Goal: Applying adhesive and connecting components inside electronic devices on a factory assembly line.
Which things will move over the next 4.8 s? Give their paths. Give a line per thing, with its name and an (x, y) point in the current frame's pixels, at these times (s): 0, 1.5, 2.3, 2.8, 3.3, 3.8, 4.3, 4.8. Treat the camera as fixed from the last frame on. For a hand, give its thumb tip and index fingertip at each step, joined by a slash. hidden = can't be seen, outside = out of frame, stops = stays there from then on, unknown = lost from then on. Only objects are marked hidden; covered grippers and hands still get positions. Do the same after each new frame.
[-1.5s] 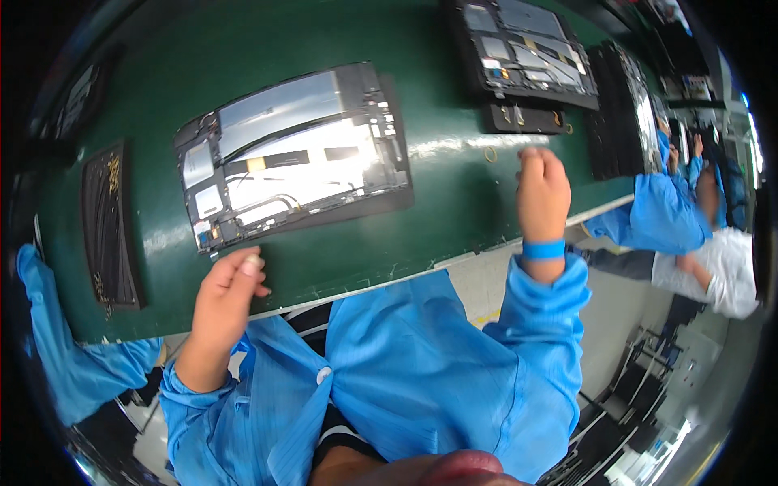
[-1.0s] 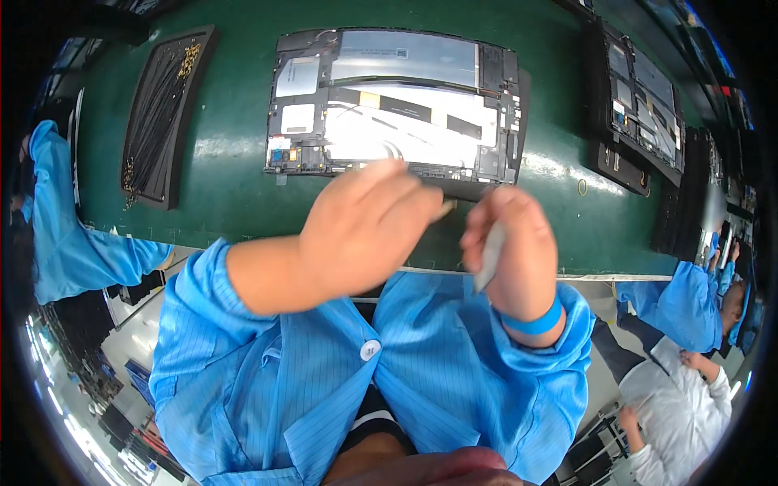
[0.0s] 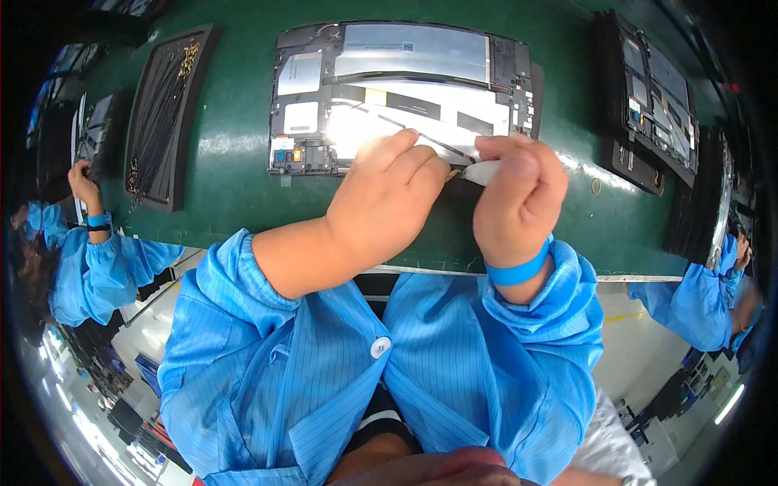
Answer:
open tablet chassis on foam pad: hidden outside outside (348, 110) stops
white tape-wrapped pressing tool: (483, 173) outside (422, 100) (393, 179) (368, 252) (374, 234) (370, 231) (398, 259)
thin black antenna cable: hidden hidden hidden hidden hidden hidden (220, 161) (232, 208)
left hand: (430, 183)/(438, 167) (257, 113)/(255, 106) (253, 80)/(280, 85) (226, 76)/(210, 66) (158, 99)/(164, 105) (153, 122)/(154, 130) (209, 166)/(197, 153) (329, 216)/(332, 202)
right hand: (523, 158)/(506, 149) outside (432, 27)/(412, 54) (340, 264)/(341, 260) (319, 213)/(326, 222) (326, 174)/(333, 187) (309, 135)/(315, 127) (356, 206)/(355, 219)

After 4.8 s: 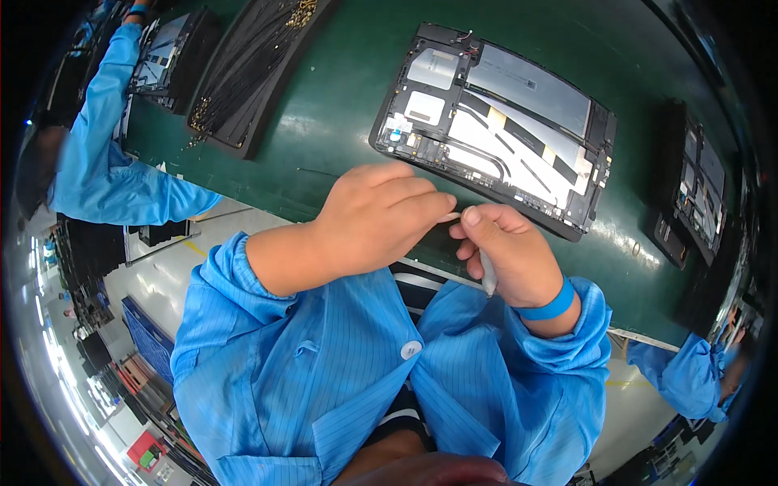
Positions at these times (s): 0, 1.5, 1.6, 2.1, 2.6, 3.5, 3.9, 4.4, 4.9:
white tape-wrapped pressing tool: (487, 270) (496, 169) (489, 167) (498, 161) (500, 163) (491, 119) hidden hidden hidden
thin black antenna cable: (334, 175) (335, 165) (337, 161) (377, 166) (364, 123) (420, 189) hidden hidden hidden
left hand: (432, 214)/(443, 202) (427, 181)/(439, 166) (427, 178)/(439, 163) (429, 197)/(421, 208) (377, 120)/(378, 123) (418, 208)/(428, 216) (432, 183)/(437, 188) (419, 161)/(436, 182) (430, 167)/(444, 186)
right hand: (468, 212)/(453, 223) (536, 154)/(532, 131) (521, 152)/(521, 129) (531, 123)/(522, 114) (533, 122)/(521, 112) (470, 114)/(464, 102) (457, 126)/(457, 124) (675, 238)/(677, 236) (668, 217)/(669, 224)

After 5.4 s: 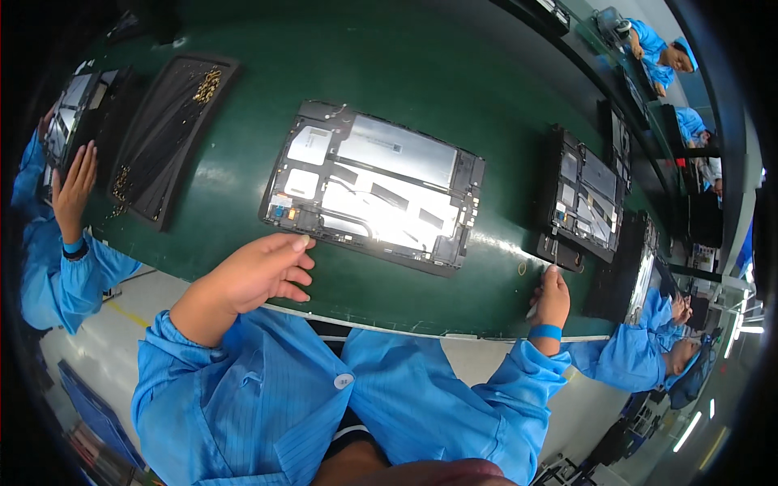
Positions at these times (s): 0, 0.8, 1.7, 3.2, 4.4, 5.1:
open tablet chassis on foam pad: (374, 186) (374, 186) (374, 186) (374, 186) (374, 186) (356, 43)
white tape-wrapped pressing tool: (534, 309) hidden (448, 258) (450, 254) (494, 282) (436, 139)
thin gray antenna cable: (556, 255) (321, 279) (305, 244) (313, 239) hidden hidden
left hand: (302, 240)/(315, 248) (376, 345)/(398, 321) (384, 256)/(391, 247) (387, 256)/(394, 246) (275, 172)/(263, 152) (285, 160)/(271, 132)
right hand: (552, 267)/(543, 271) (408, 342)/(402, 340) (495, 254)/(473, 230) (489, 245)/(476, 228) (519, 240)/(507, 233) (441, 70)/(429, 86)

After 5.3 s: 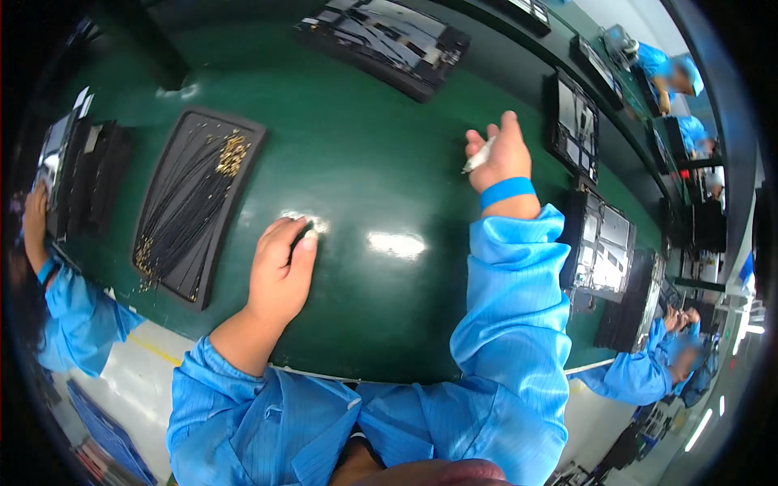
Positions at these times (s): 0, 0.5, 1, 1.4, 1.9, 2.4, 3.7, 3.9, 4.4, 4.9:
open tablet chassis on foam pad: (575, 124) (572, 119) (508, 138) (429, 278) (438, 269) stops
white tape-wrapped pressing tool: (479, 156) (555, 164) (465, 209) hidden hidden hidden (420, 379) (445, 356) (461, 324) (448, 322)
thin black antenna cable: hidden hidden hidden hidden hidden hidden (299, 331) (300, 324) (303, 308) (312, 304)
left hand: (310, 243)/(302, 222) (318, 259)/(310, 239) (309, 233)/(305, 218) (372, 271)/(392, 255) (195, 194)/(187, 186) (205, 189)/(197, 191) (369, 352)/(382, 343) (378, 325)/(384, 319) (379, 324)/(388, 316) (388, 322)/(393, 314)
right hand: (509, 113)/(497, 121) (578, 152)/(561, 148) (493, 159)/(474, 178) (367, 393)/(357, 381) (367, 369)/(361, 357) (395, 317)/(382, 311) (407, 348)/(391, 345) (448, 318)/(429, 309) (505, 301)/(490, 276) (487, 318)/(481, 286)

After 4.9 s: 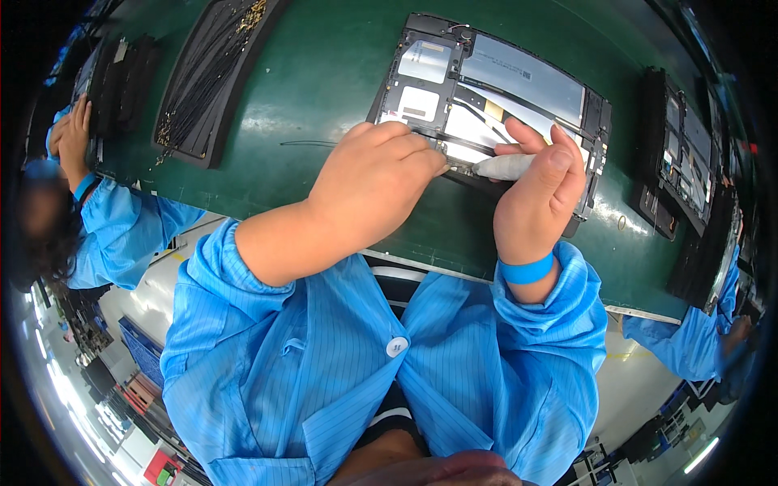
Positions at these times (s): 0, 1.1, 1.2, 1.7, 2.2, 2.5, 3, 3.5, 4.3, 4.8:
white tape-wrapped pressing tool: (504, 168) (504, 164) (499, 165) (496, 165) (497, 164) (496, 163) (503, 163) (489, 165) (510, 143) (501, 164)
thin black antenna cable: (328, 143) (327, 143) (327, 143) (326, 142) (329, 140) (328, 141) (329, 140) (330, 141) (404, 176) (443, 197)
left hand: (427, 173)/(433, 162) (422, 174)/(431, 163) (419, 174)/(433, 163) (424, 174)/(434, 163) (423, 174)/(434, 163) (424, 174)/(434, 162) (425, 174)/(434, 162) (422, 174)/(434, 163) (348, 124)/(361, 133) (421, 197)/(428, 186)
right hand: (557, 156)/(546, 125) (560, 144)/(544, 126) (553, 150)/(539, 125) (538, 150)/(518, 137) (540, 151)/(526, 131) (535, 149)/(518, 139) (539, 146)/(526, 133) (531, 153)/(522, 129) (564, 107)/(538, 96) (513, 98)/(503, 89)

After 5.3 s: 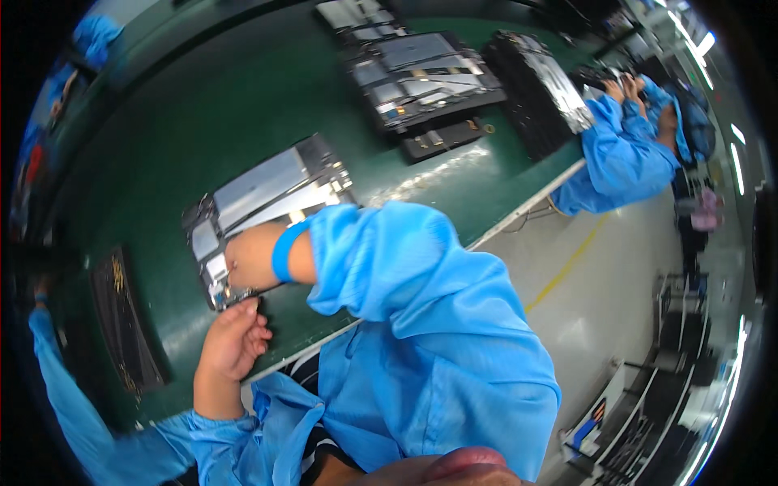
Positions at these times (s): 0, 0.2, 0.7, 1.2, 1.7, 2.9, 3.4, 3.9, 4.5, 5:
open tablet chassis on foam pad: (267, 219) (267, 219) (267, 219) (267, 219) (267, 219) (267, 219) (267, 219) (267, 219) (275, 242) (146, 165)
white tape-wrapped pressing tool: hidden hidden hidden hidden hidden (369, 227) (346, 227) (369, 242) (396, 260) (205, 167)
thin gray antenna cable: hidden hidden hidden (427, 135) hidden (244, 290) (243, 282) (242, 275) hidden hidden
left hand: (251, 307)/(259, 302) (237, 305)/(251, 303) (227, 301)/(249, 298) (232, 298)/(253, 300) (257, 303)/(262, 293) (312, 260)/(308, 256) unknown
right hand: (237, 279)/(242, 274) (247, 244)/(251, 240) (428, 136)/(434, 140) (438, 144)/(438, 145) (446, 187)/(445, 190) (374, 178)/(361, 176) (358, 200)/(354, 184) (309, 237)/(309, 227) (349, 225)/(358, 243) (168, 132)/(184, 144)

